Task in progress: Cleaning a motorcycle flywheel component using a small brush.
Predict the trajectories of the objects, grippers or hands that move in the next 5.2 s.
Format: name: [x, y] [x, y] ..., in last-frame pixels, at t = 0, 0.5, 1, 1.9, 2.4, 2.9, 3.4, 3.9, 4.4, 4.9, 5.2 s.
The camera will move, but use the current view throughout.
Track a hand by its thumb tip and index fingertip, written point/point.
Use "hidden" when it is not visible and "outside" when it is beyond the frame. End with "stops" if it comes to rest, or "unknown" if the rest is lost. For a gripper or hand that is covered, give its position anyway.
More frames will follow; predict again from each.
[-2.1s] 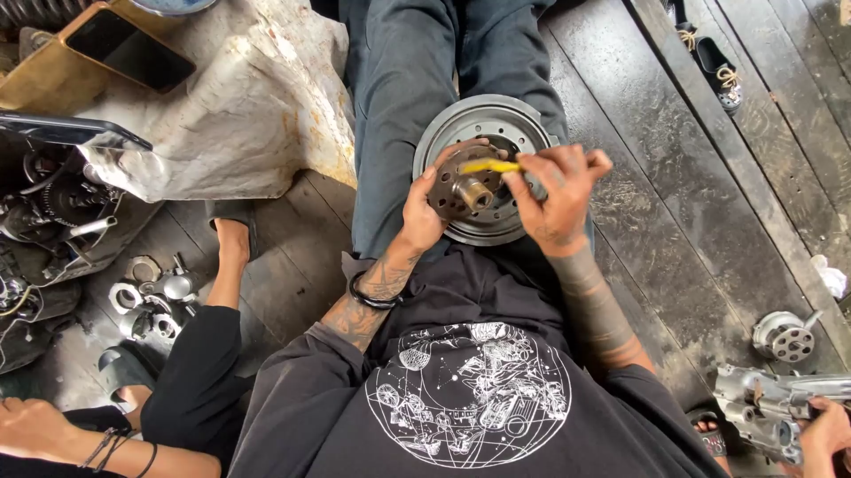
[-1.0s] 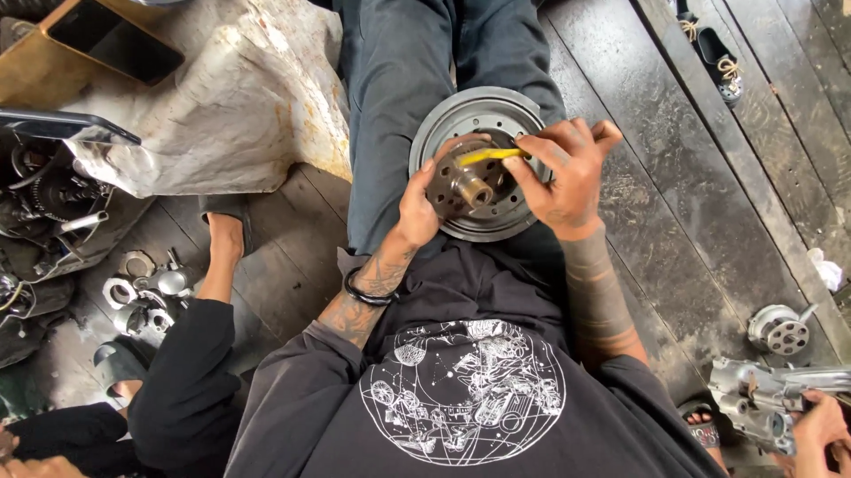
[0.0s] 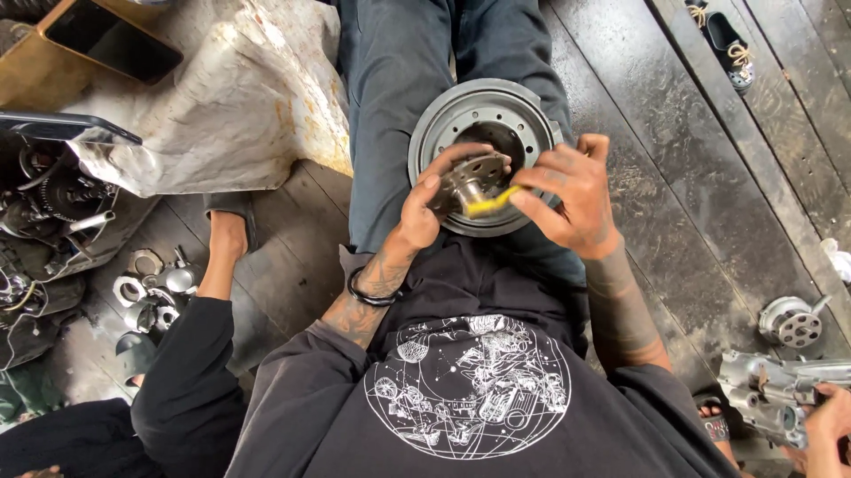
small yellow brush: [501, 199] [502, 192] [534, 163] [492, 195] [503, 169] [507, 169] [502, 179] [492, 192] [475, 200] [454, 200] [479, 185]
perforated metal hub disc with shaft: [469, 183] [460, 176] [452, 170] [449, 173] [479, 194] [485, 208] [484, 220] [491, 225] [480, 206] [441, 163] [430, 170]
left hand: [436, 173]/[489, 143] [423, 174]/[468, 133] [404, 151]/[439, 106] [393, 152]/[428, 155] [443, 164]/[489, 143] [440, 161]/[490, 160] [434, 142]/[515, 174] [434, 145]/[514, 172] [442, 149]/[511, 168] [395, 142]/[441, 116] [368, 157]/[421, 115]
right hand: [505, 195]/[515, 189] [508, 184]/[514, 179] [544, 171]/[559, 165] [501, 191]/[513, 188] [511, 163]/[518, 157] [518, 165]/[530, 161] [509, 176]/[523, 168] [498, 190]/[508, 170] [480, 200]/[487, 177] [467, 198]/[480, 193] [487, 184]/[500, 181]

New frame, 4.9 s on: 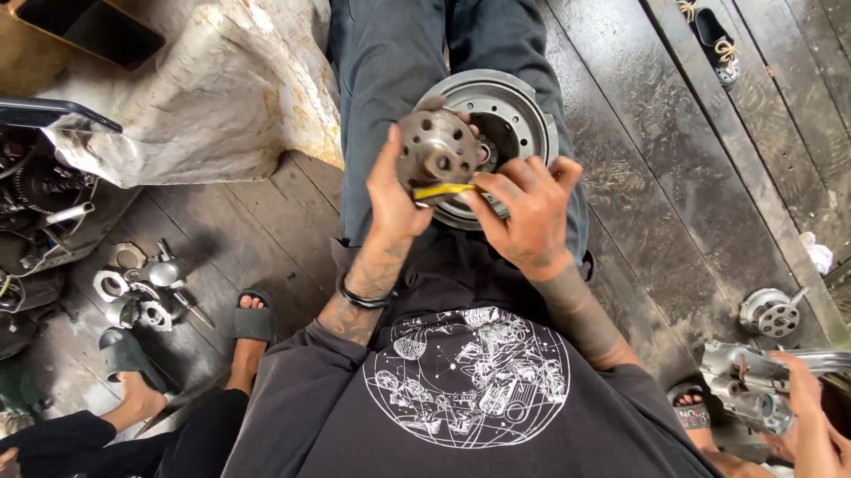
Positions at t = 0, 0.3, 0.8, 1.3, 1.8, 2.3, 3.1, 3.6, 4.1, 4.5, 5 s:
small yellow brush: [451, 189] [476, 174] [506, 170] [524, 179] [502, 174] [597, 142] [582, 176] [574, 172] [575, 174] [564, 175] [576, 173]
perforated metal hub disc with shaft: [437, 151] [426, 158] [446, 165] [459, 176] [471, 188] [442, 179] [473, 136] [461, 126] [466, 129] [475, 136] [467, 134]
left hand: [391, 128]/[438, 103] [362, 143]/[417, 101] [389, 147]/[441, 110] [423, 137]/[463, 132] [437, 183]/[441, 160] [392, 153]/[407, 201] [485, 147]/[515, 128] [468, 151]/[500, 123] [448, 183]/[476, 127] [423, 94]/outside [510, 119]/[510, 62]
right hand: [464, 186]/[477, 182] [485, 172]/[497, 170] [519, 162]/[530, 163] [532, 175]/[544, 172] [512, 168]/[523, 165] [609, 143]/[612, 142] [589, 175]/[588, 169] [580, 170]/[581, 166] [578, 174]/[580, 170] [568, 177]/[567, 176] [582, 175]/[576, 171]

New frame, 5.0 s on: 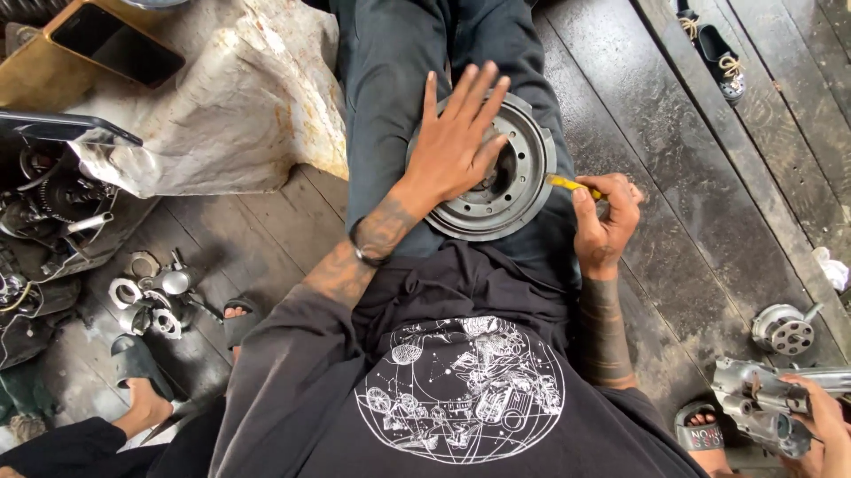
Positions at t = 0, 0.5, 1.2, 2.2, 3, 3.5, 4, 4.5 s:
small yellow brush: [574, 186] [569, 188] [552, 190] [575, 159] [489, 164] [506, 135] [502, 124] [483, 109]
left hand: [508, 134]/[507, 80] [508, 137]/[505, 80] [467, 235]/[467, 182] [504, 157]/[506, 105] [448, 238]/[454, 205] [441, 236]/[448, 206] [447, 240]/[441, 198] [446, 240]/[443, 206]
right hand: [579, 188]/[574, 185] [573, 190]/[569, 188] [553, 189]/[555, 186] [588, 165]/[578, 166] [504, 150]/[520, 150] [512, 135]/[537, 122] [507, 129]/[532, 119] [494, 101]/[512, 103]

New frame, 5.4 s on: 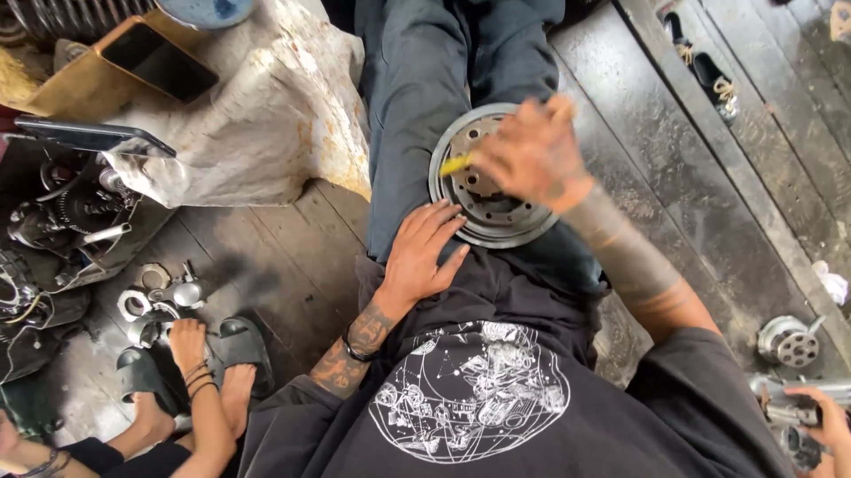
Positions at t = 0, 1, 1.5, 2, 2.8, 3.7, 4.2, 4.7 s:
small yellow brush: [467, 161] [504, 183] [504, 184] [493, 176] [501, 125] [471, 149] [468, 141] [476, 171]
right hand: [470, 152]/[494, 149] [513, 175]/[527, 174] [515, 177]/[529, 177] [506, 171]/[521, 175] [513, 113]/[528, 129] [471, 142]/[498, 140] [471, 141]/[477, 130] [484, 156]/[501, 151]

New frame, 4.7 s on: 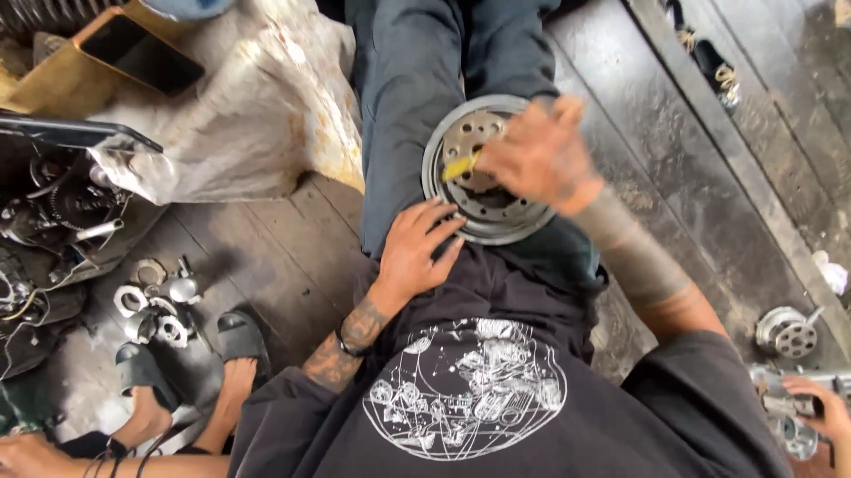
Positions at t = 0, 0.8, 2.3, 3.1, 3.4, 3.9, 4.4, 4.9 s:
small yellow brush: [469, 162] [526, 145] [555, 163] [498, 204] [500, 196] [490, 201] [492, 197] [506, 185]
perforated metal hub disc with shaft: [479, 151] [479, 151] [438, 133] [460, 161] [461, 154] stops
left hand: [462, 239]/[464, 219] [453, 228]/[463, 215] [416, 148]/[430, 91] [426, 150]/[455, 139] [434, 145]/[453, 133] [444, 142]/[453, 134] [446, 140]/[455, 132] [455, 143]/[455, 133]
right hand: [477, 147]/[496, 141] [539, 145]/[553, 150] [560, 165]/[566, 163] [507, 200]/[520, 196] [507, 196]/[517, 191] [506, 198]/[515, 192] [512, 186]/[521, 188] [518, 182]/[527, 179]

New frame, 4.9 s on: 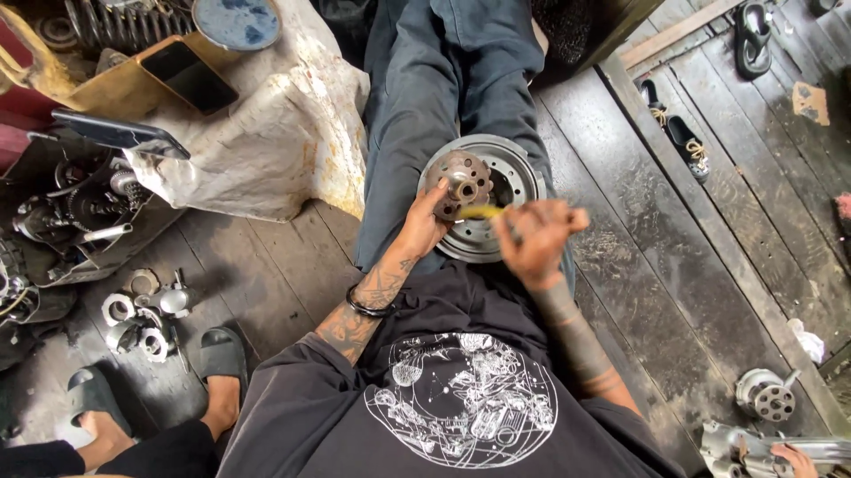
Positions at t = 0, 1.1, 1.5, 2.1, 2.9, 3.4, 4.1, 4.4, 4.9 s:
small yellow brush: [491, 211] [480, 225] [515, 201] [477, 225] [502, 205] [503, 211] [493, 214] [518, 203] [510, 212]
perforated metal hub disc with shaft: [459, 185] [451, 192] [452, 196] [463, 186] [473, 178] [478, 184] stops
left hand: [448, 171]/[450, 167] [438, 191]/[448, 181] [435, 198]/[443, 187] [450, 184]/[438, 161] [461, 186]/[455, 156] [463, 184]/[464, 164] [452, 176]/[461, 168] [457, 183]/[461, 164] [458, 187]/[458, 166]
right hand: [501, 209]/[509, 207] [501, 215]/[506, 222] [511, 205]/[517, 209] [498, 214]/[505, 217] [508, 208]/[517, 206] [505, 215]/[516, 213] [504, 210]/[514, 209] [517, 210]/[526, 211] [510, 216]/[516, 217]

